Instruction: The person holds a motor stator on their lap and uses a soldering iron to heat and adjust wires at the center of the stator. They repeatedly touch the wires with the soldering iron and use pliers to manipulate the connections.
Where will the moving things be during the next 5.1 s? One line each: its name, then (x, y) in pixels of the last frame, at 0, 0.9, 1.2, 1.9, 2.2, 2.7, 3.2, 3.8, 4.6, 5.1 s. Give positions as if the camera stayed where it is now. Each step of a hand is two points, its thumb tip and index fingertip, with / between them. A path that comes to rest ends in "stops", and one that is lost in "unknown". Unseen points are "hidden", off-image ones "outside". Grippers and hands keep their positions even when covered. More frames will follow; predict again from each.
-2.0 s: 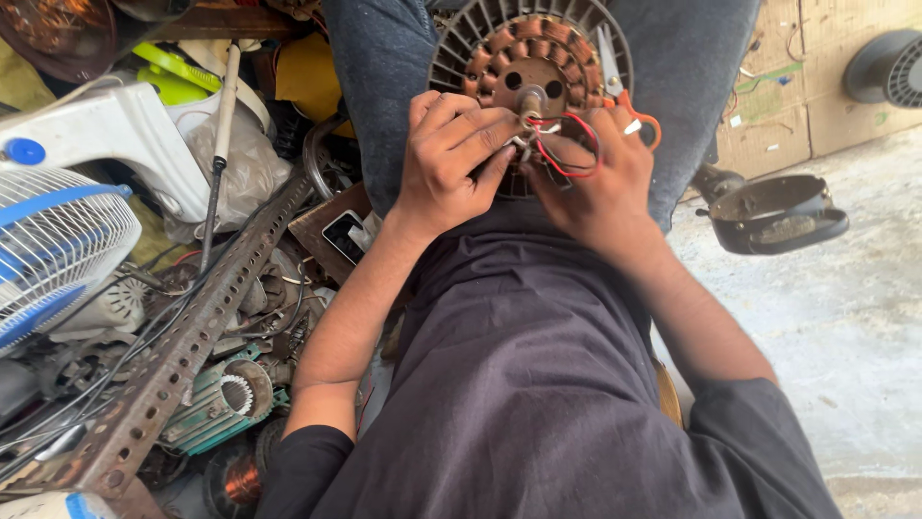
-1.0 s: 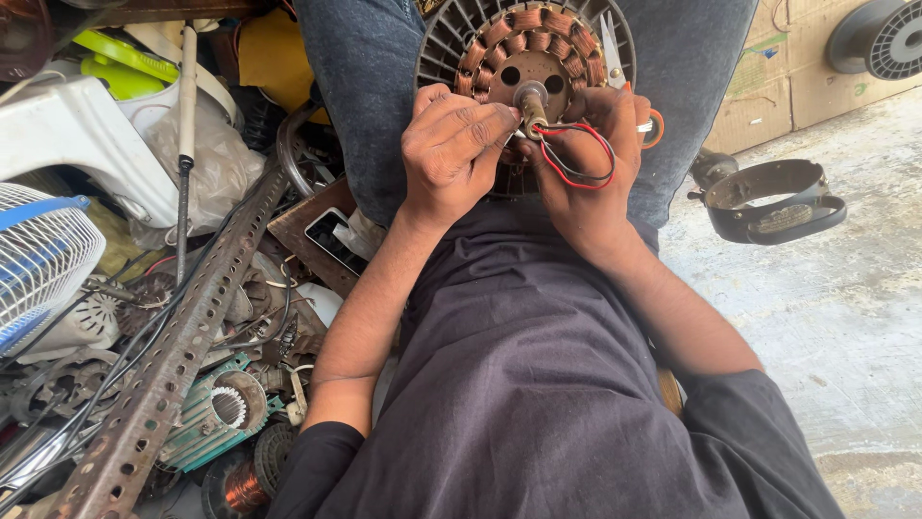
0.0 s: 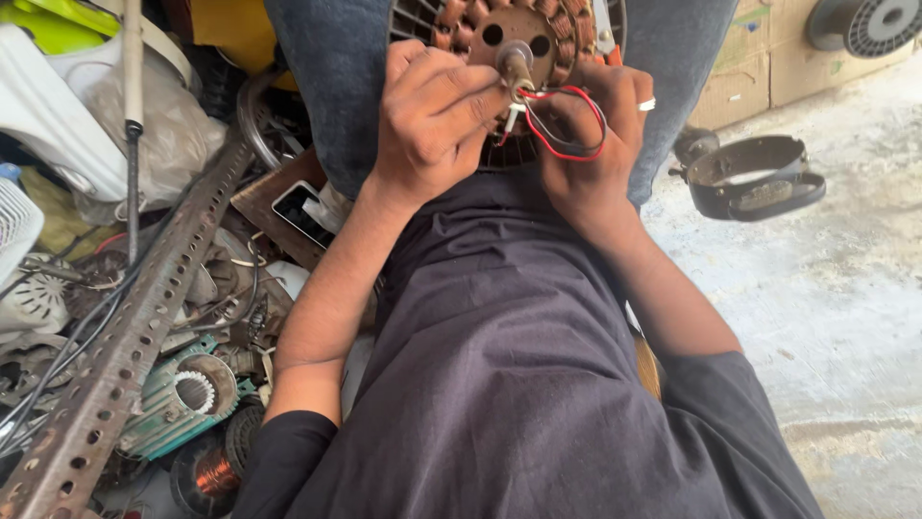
copper-wound motor stator: (514, 40) (511, 49) (500, 55) (499, 54) (494, 62) (509, 59) (515, 81) (502, 92) (495, 91) (481, 97)
red and black lead wires: (565, 123) (568, 127) (569, 128) (571, 130) (574, 132) (577, 166) (567, 166) (563, 168) stops
left hand: (495, 102)/(514, 87) (497, 112)/(501, 102) (496, 169)/(483, 149) (488, 156)/(485, 145) (470, 165)/(455, 142) (546, 176)/(559, 153) (551, 146)/(542, 132) (555, 153)/(543, 146) (553, 163)/(545, 147) (554, 177)/(537, 154)
right hand: (537, 113)/(547, 95) (533, 129)/(552, 98) (567, 132)/(553, 118) (540, 139)/(545, 119) (545, 116)/(547, 98) (536, 147)/(538, 124) (535, 143)/(536, 123) (528, 140)/(535, 111) (523, 130)/(540, 102) (526, 135)/(539, 104)

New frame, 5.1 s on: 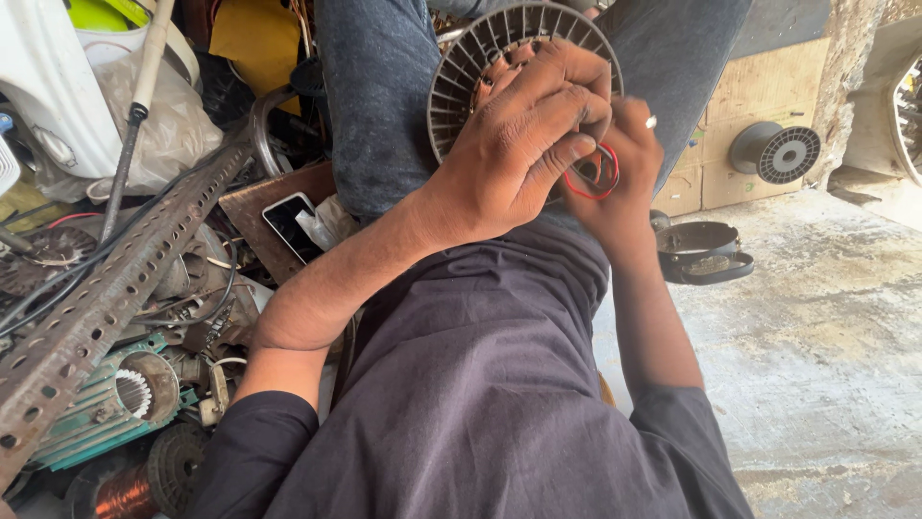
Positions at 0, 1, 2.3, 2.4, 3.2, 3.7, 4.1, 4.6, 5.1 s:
copper-wound motor stator: (536, 94) (537, 96) (547, 112) (548, 113) (531, 98) (517, 83) (519, 79) (521, 82) (526, 83)
red and black lead wires: (592, 169) (590, 169) (601, 139) (602, 135) (608, 139) (602, 128) (605, 120) (607, 109) (613, 113)
left hand: (606, 147)/(589, 133) (612, 157)/(599, 132) (579, 150)/(582, 144) (581, 150)/(584, 143) (529, 178)/(527, 157) (511, 164)/(516, 156) (518, 150)/(531, 124) (540, 138)/(552, 128) (536, 140)/(545, 129)
right hand: (552, 147)/(569, 121) (548, 161)/(554, 128) (553, 150)/(571, 134) (557, 150)/(572, 134) (557, 173)/(569, 158) (520, 168)/(524, 138) (548, 154)/(557, 136) (566, 142)/(577, 129) (551, 153)/(560, 139)

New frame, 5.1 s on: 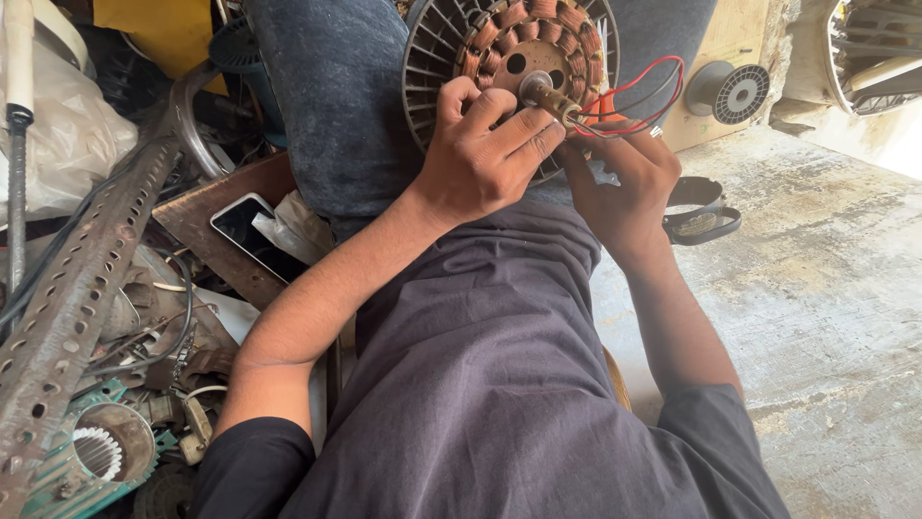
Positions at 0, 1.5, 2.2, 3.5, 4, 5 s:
red and black lead wires: (634, 101) (640, 121) (636, 121) (635, 121) stops
left hand: (549, 136)/(559, 123) (525, 120)/(537, 106) (527, 121)/(545, 108) stops

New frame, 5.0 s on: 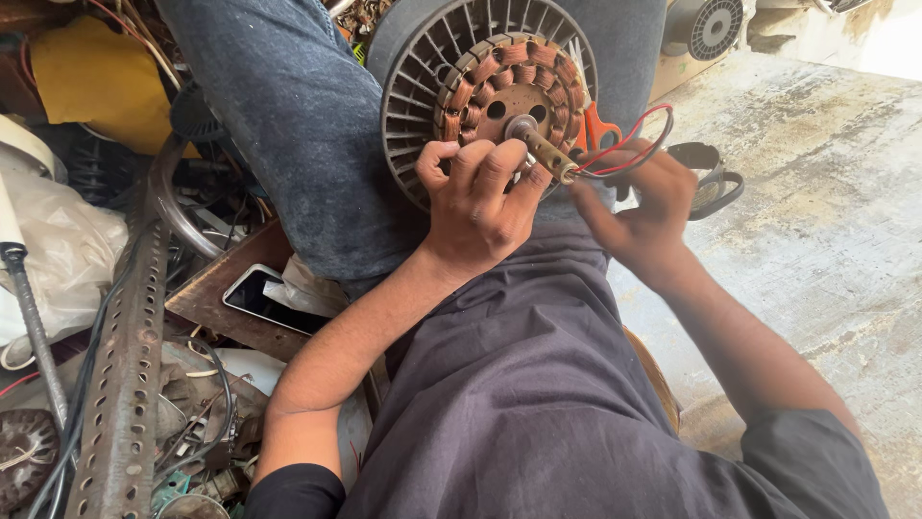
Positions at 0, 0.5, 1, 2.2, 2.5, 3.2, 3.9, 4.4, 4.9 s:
right hand: (577, 187)/(589, 164) (558, 179)/(569, 171) (564, 181)/(571, 170) (552, 176)/(563, 166) (560, 179)/(559, 180) (562, 167)/(565, 168) (573, 167)/(563, 163) (549, 167)/(554, 166) (570, 173)/(577, 159)

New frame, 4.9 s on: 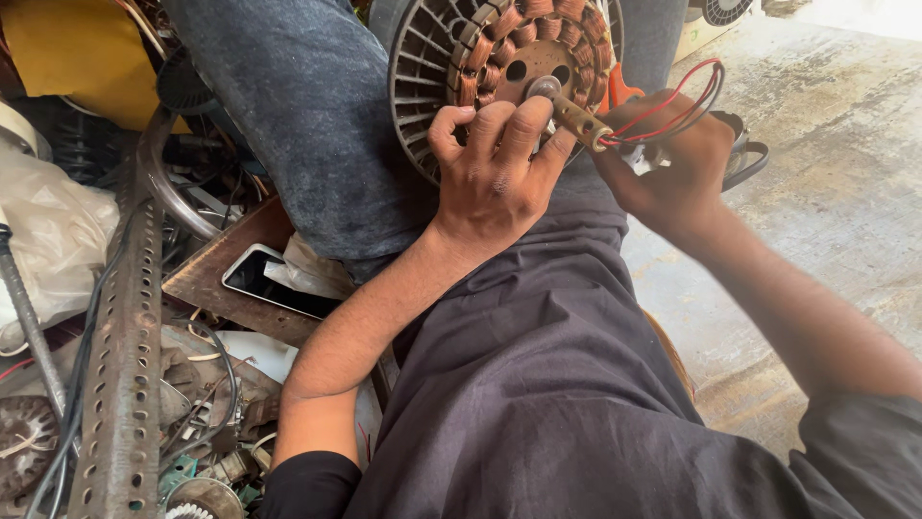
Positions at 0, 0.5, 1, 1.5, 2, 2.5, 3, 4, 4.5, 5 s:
red and black lead wires: (668, 107) (671, 104) (673, 104) (671, 103) (668, 102) (665, 104) (662, 102) (662, 102) (657, 100) (648, 100)
right hand: (600, 140)/(609, 123) (584, 125)/(574, 125) (573, 137)/(574, 126) (592, 137)/(599, 131) (584, 133)/(584, 134) (586, 147)/(606, 127) (587, 130)/(583, 107) (587, 147)/(570, 115) (583, 127)/(579, 128) (583, 134)/(589, 132)

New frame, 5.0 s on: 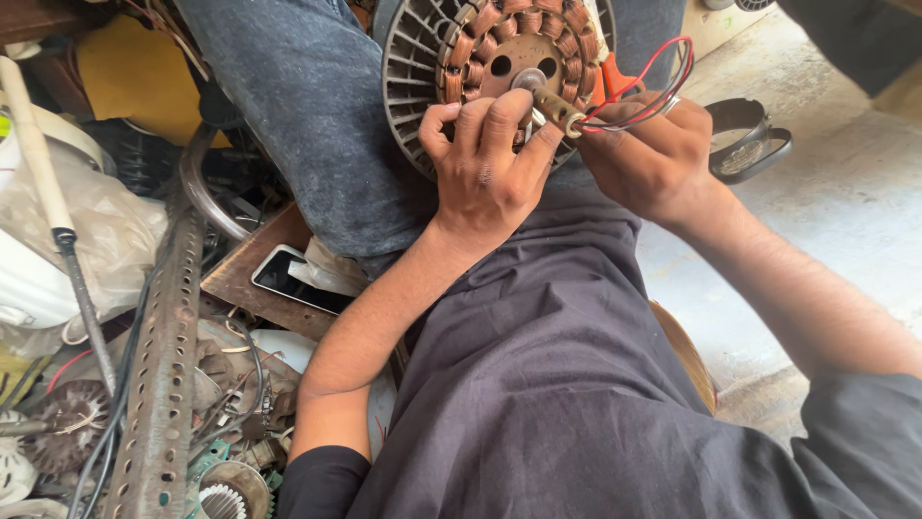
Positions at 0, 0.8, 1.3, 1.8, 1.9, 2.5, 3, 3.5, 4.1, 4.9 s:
copper-wound motor stator: (519, 66) (538, 72) (524, 89) (533, 90) (539, 87) (551, 81) (581, 86) (586, 86) (602, 92) (595, 95)
red and black lead wires: (644, 89) (634, 92) (567, 90) (577, 90) (585, 90) (600, 87) (626, 93) (638, 93) (656, 99) (649, 117)
left hand: (548, 131)/(560, 116) (568, 140)/(577, 122) (548, 145)/(559, 127) (557, 153)/(560, 133) (559, 151)/(560, 133) (570, 145)/(568, 128) (562, 151)/(565, 140) (564, 155)/(563, 147) (591, 154)/(587, 138) (605, 162)/(601, 155)
right hand: (581, 128)/(584, 125) (590, 146)/(594, 106) (572, 156)/(573, 111) (564, 148)/(571, 132) (584, 141)/(580, 125) (601, 146)/(604, 121) (624, 150)/(629, 121) (583, 145)/(599, 127) (575, 136)/(601, 123) (567, 168)/(585, 137)

